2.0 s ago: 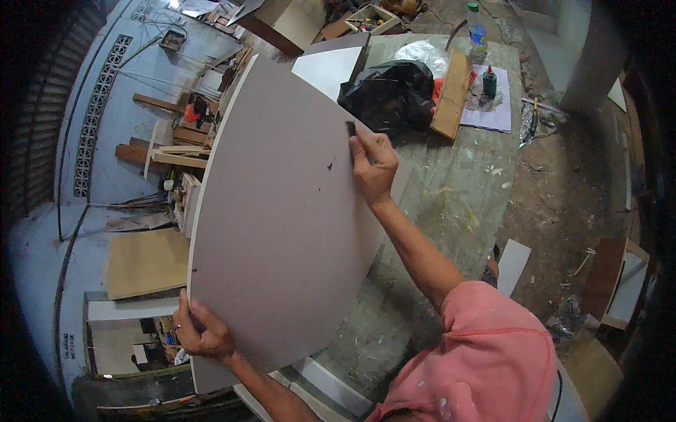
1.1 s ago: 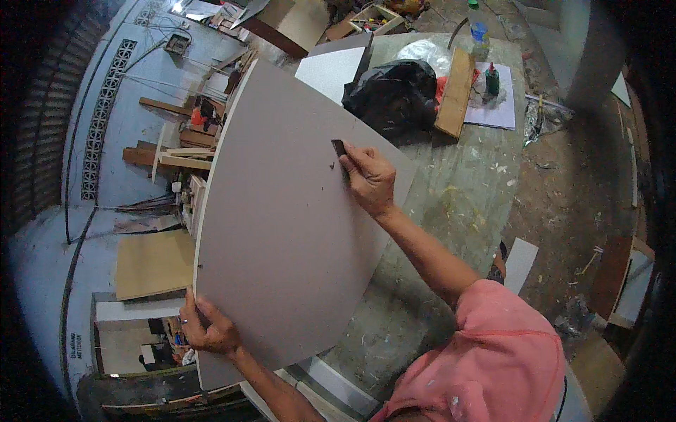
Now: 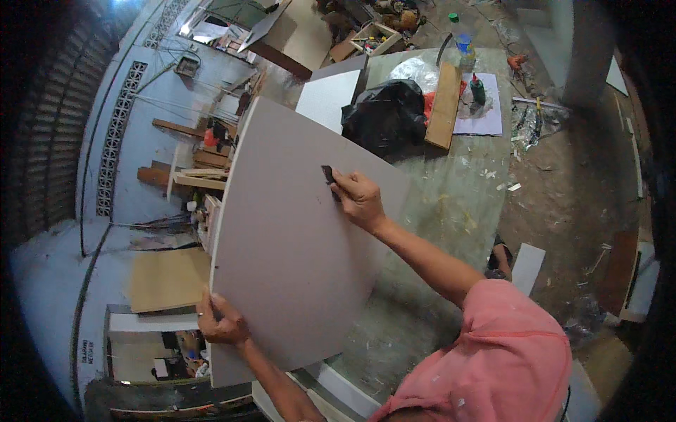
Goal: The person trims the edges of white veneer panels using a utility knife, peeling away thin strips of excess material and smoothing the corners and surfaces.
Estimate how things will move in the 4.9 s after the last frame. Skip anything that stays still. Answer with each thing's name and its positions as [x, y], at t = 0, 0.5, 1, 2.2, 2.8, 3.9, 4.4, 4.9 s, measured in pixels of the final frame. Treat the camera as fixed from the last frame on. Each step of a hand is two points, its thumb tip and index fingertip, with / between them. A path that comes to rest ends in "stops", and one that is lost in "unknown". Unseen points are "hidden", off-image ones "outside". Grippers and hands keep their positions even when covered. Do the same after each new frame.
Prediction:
large white veneer panel: [298, 241] [296, 236] [292, 229] [293, 223] [291, 223] [279, 241] [281, 242] [274, 282]
dark utility knife blade: [330, 177] [334, 174] [329, 169] [340, 164] [336, 205] [325, 172] [344, 181] [255, 234]
left hand: [213, 296]/[206, 288] [213, 293]/[204, 286] [212, 295]/[204, 284] [211, 295]/[203, 284] [209, 295]/[203, 285] [216, 282]/[209, 275] [216, 284]/[211, 277] [227, 279]/[220, 280]
right hand: [338, 186]/[332, 172] [340, 183]/[343, 174] [341, 174]/[340, 165] [345, 173]/[347, 161] [350, 208]/[344, 201] [337, 159]/[326, 163] [357, 168]/[342, 172] [268, 228]/[253, 228]

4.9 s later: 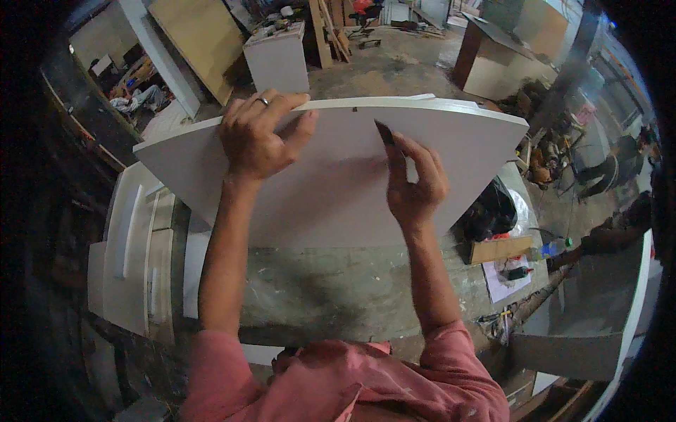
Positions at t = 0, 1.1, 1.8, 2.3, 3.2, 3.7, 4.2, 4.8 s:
large white veneer panel: [338, 177] [319, 185] [287, 195] [282, 198] [302, 206] [264, 212] outside [305, 369]
dark utility knife blade: [386, 135] [412, 132] [495, 86] [512, 63] [484, 150] [570, 252] [494, 278] [439, 290]
left hand: [311, 114]/[302, 103] [315, 126]/[308, 107] [244, 153]/[231, 125] [173, 193]/[158, 172] [249, 231]/[247, 231] [178, 227]/[182, 225] unknown
right hand: [395, 148]/[398, 134] [416, 146]/[419, 142] [497, 92]/[497, 86] [514, 86]/[514, 82] [484, 173]/[479, 146] [555, 263]/[568, 236] [559, 328]/[562, 316] [434, 292]/[437, 286]

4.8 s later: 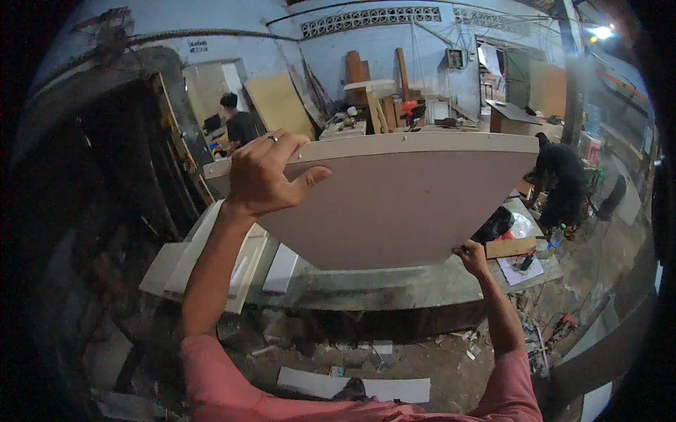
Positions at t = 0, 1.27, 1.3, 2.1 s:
large white veneer panel: [386, 203] [367, 240] [366, 240] [387, 288]
dark utility knife blade: [458, 249] [484, 282] [488, 288] [561, 270]
left hand: [327, 174]/[300, 147] [277, 231]/[260, 213] [273, 237]/[256, 218] [250, 296]/[244, 285]
right hand: [455, 250]/[457, 247] [491, 281]/[494, 274] [491, 287]/[495, 280] [553, 282]/[566, 267]

